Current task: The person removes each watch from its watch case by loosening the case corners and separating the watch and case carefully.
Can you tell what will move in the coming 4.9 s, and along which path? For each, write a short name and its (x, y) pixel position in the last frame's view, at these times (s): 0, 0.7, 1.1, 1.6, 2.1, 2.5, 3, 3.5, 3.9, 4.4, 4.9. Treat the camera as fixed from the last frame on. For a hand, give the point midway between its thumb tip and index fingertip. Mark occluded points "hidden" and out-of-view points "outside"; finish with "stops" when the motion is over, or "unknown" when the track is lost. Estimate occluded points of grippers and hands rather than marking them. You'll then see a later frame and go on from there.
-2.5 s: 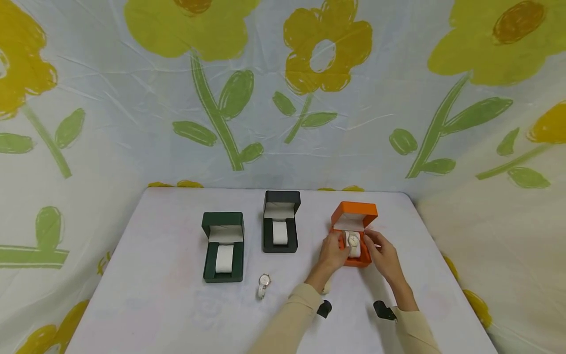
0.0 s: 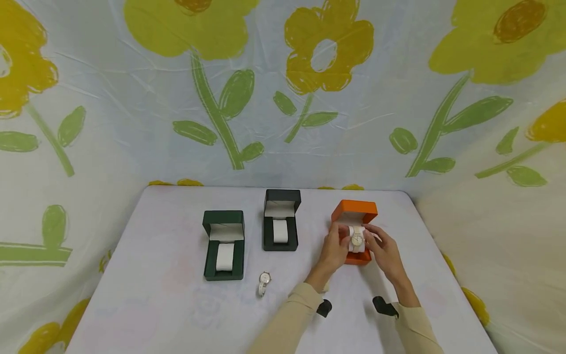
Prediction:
gold watch with cream strap: (356, 241) (354, 240) (352, 239) (349, 241) (345, 245) (340, 244) (334, 246) (330, 251) (325, 253) (325, 258) (322, 254)
white watch cushion: (356, 240) (354, 242) (351, 242) (348, 244) (344, 248) (339, 246) (333, 249) (328, 253) (324, 255) stops
left hand: (359, 233) (356, 231) (356, 231) (354, 241) (350, 246) (345, 246) (339, 248) (335, 252) (330, 254) (327, 259) (324, 255)
right hand: (373, 229) (371, 230) (369, 231) (365, 233) (360, 238) (353, 247) (340, 250) (333, 254) (329, 256) stops

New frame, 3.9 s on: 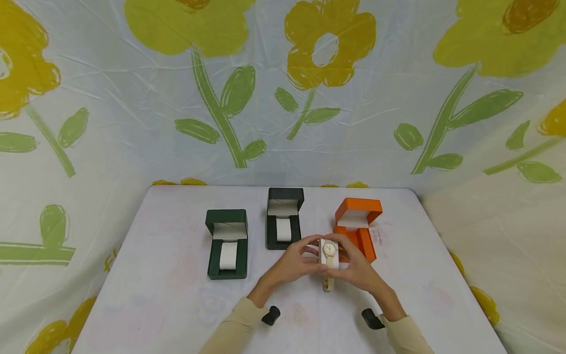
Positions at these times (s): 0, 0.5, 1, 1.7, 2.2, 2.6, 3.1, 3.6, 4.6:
white watch cushion: (328, 254) (326, 258) (324, 255) (322, 253) (320, 250) (318, 247) (317, 247) stops
left hand: (334, 252) (331, 258) (328, 254) (328, 252) (326, 248) (325, 246) (322, 246) stops
right hand: (333, 255) (331, 260) (329, 256) (330, 255) (330, 253) (329, 250) (328, 250) (330, 252) (340, 245)

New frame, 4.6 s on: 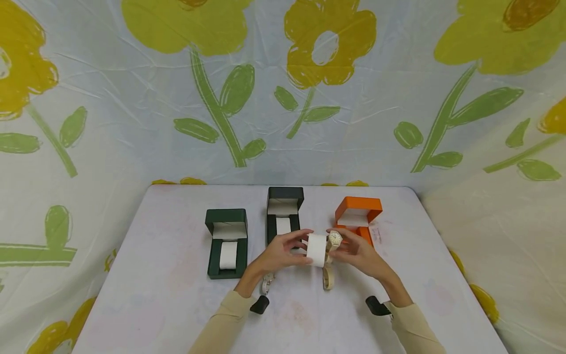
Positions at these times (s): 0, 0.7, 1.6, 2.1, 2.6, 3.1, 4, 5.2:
gold watch with cream strap: (333, 242) (359, 250) (365, 279) (364, 284) stops
white watch cushion: (316, 250) (312, 243) (309, 241) (311, 240) (311, 240) (314, 238) (332, 246) (352, 241)
left hand: (320, 247) (316, 242) (313, 239) (315, 238) (315, 238) (317, 236) (337, 244) (357, 239)
right hand: (340, 244) (365, 252) (373, 275) (372, 279) (376, 277) (378, 264) (353, 248) (362, 243)

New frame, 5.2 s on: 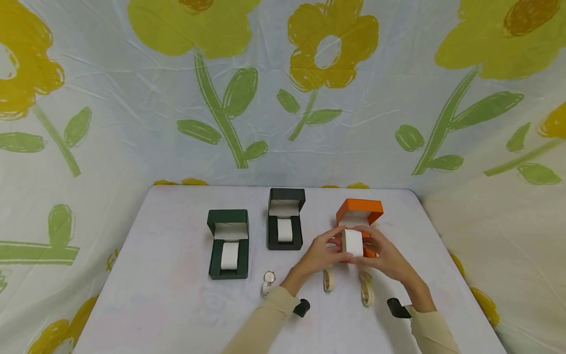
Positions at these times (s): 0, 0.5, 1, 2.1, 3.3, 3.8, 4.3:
white watch cushion: (353, 243) (361, 238) (363, 237) (357, 241) stops
left hand: (358, 241) (364, 237) (366, 238) (365, 245) (363, 243) (359, 240) (342, 238)
right hand: (363, 245) (372, 238) (373, 238) (368, 241) (369, 239) (373, 238) (379, 236)

